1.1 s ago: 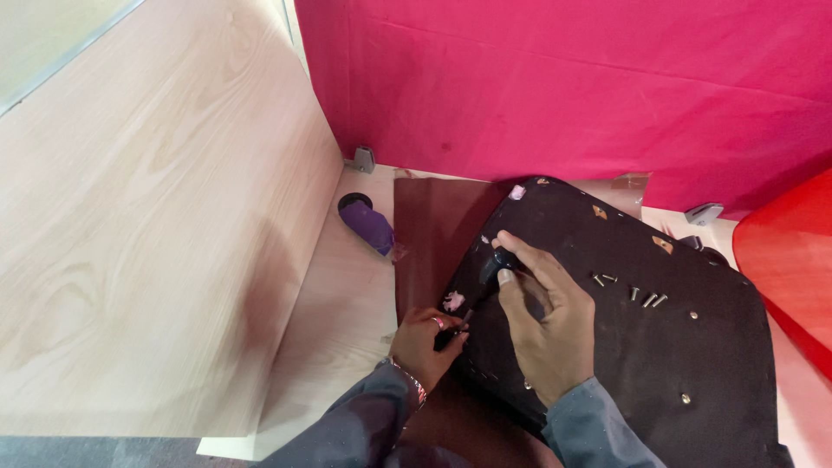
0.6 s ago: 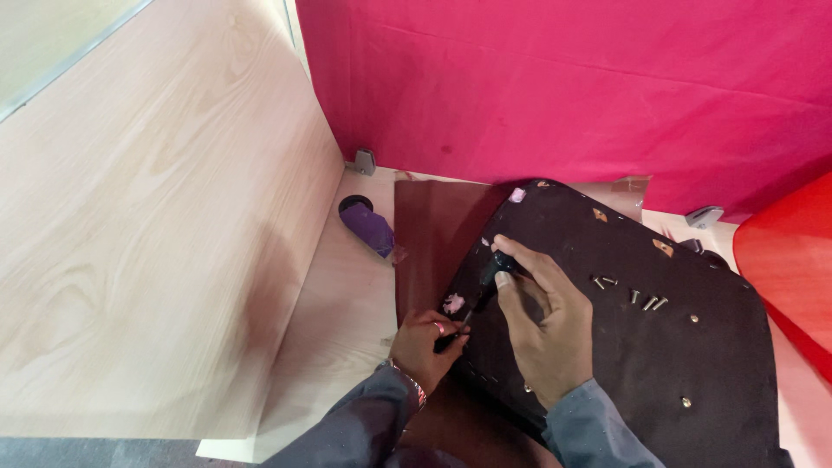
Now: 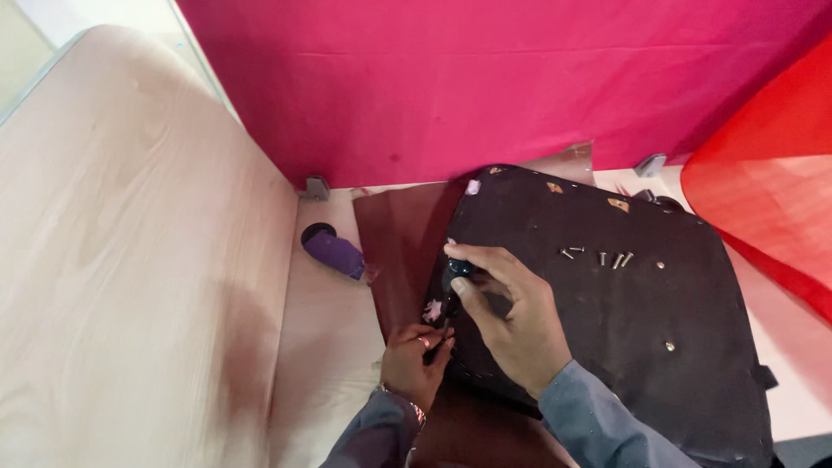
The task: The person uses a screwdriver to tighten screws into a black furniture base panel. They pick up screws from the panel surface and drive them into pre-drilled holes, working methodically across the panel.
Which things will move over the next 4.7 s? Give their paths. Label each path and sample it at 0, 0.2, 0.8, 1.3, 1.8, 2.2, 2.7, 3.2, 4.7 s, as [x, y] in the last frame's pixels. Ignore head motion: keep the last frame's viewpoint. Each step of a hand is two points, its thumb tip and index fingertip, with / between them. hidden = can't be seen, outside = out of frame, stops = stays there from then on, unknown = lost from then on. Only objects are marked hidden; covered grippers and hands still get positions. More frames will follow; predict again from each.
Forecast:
dark-handled screwdriver: [455, 283] [448, 274] [463, 262] [459, 267] [475, 265] [467, 273] [460, 268] [452, 267] [450, 272]
left hand: [448, 343]/[448, 333] [445, 337]/[444, 325] [440, 334]/[439, 321] [449, 337]/[432, 328] stops
right hand: [458, 284]/[449, 250] [455, 282]/[442, 245] [464, 273]/[458, 237] [461, 279]/[455, 242] [474, 277]/[474, 238] [475, 279]/[466, 251] [464, 277]/[453, 243] [453, 278]/[447, 242] [444, 279]/[435, 252]

